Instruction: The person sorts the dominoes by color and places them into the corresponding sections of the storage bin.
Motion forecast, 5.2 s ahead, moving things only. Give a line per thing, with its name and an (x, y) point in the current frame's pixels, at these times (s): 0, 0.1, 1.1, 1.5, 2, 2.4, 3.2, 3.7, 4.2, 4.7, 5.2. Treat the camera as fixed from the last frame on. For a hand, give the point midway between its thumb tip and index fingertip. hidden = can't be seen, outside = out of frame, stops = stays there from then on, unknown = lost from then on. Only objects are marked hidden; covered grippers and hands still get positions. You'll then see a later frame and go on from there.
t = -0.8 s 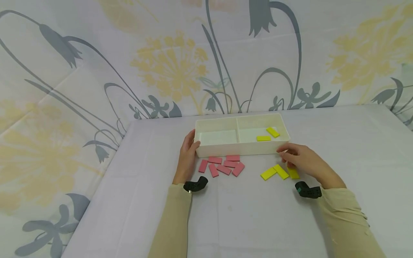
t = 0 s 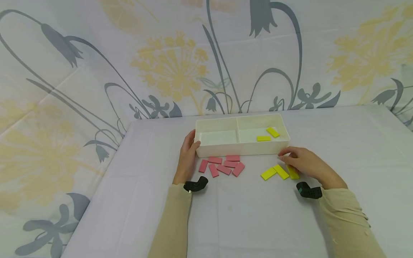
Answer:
yellow domino: (293, 172) (293, 172) (293, 172) (293, 172) (293, 172) (293, 172) (291, 173) (291, 173) (290, 170) (289, 166) (287, 163)
right hand: (281, 157) (281, 158) (283, 160) (286, 160) (287, 161) (285, 163) (286, 163) (287, 163) (288, 162) (289, 159) (289, 155)

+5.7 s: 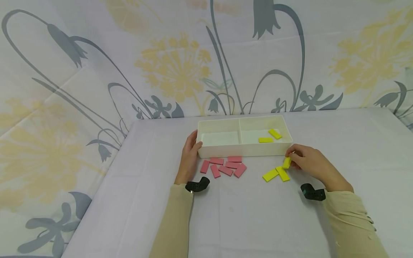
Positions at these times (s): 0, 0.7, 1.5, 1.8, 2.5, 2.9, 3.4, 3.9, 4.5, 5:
yellow domino: (287, 163) (282, 160) (278, 153) (275, 149) (272, 139) (270, 135) (267, 135) (263, 136) stops
right hand: (289, 155) (285, 153) (281, 147) (280, 143) (278, 138) (274, 137) (270, 138) (267, 140) stops

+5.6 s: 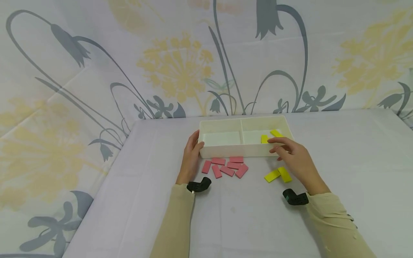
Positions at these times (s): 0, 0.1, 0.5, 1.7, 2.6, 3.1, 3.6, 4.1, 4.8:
right hand: (272, 143) (273, 142) (272, 147) (277, 160) (278, 167) (279, 172) stops

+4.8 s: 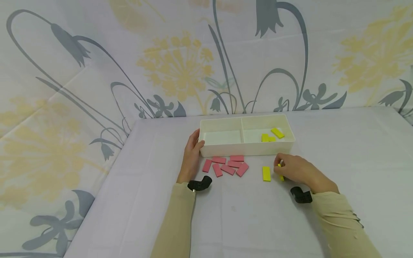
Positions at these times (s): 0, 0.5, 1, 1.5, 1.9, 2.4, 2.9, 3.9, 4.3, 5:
yellow domino: (281, 172) (281, 171) (278, 165) (274, 161) (273, 158) (274, 153) (275, 146) (274, 139) (274, 137) (269, 138)
right hand: (277, 169) (277, 168) (275, 163) (273, 158) (272, 155) (273, 150) (276, 144) (280, 139) (278, 138) (270, 141)

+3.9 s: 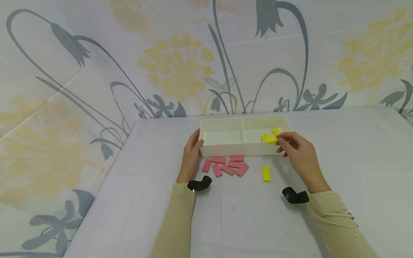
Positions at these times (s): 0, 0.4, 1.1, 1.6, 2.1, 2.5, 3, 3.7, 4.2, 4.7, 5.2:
yellow domino: (274, 139) (274, 137) (269, 138) (256, 137) stops
right hand: (280, 139) (278, 138) (270, 142) (269, 142) (269, 142) (272, 141) (272, 141) (265, 153) (266, 156) (266, 164) (265, 166)

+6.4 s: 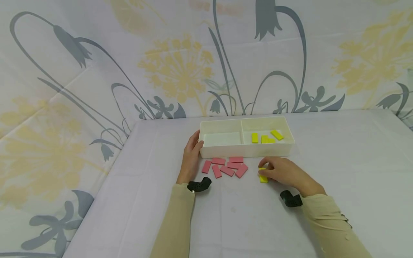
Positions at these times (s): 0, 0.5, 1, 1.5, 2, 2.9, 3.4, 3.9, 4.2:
yellow domino: (263, 175) (262, 175) (262, 176) (261, 175) (261, 170) (262, 171) (257, 162) (258, 142) (264, 137)
right hand: (260, 170) (259, 171) (259, 174) (260, 174) (261, 170) (260, 167) (257, 160) (259, 140) (264, 134)

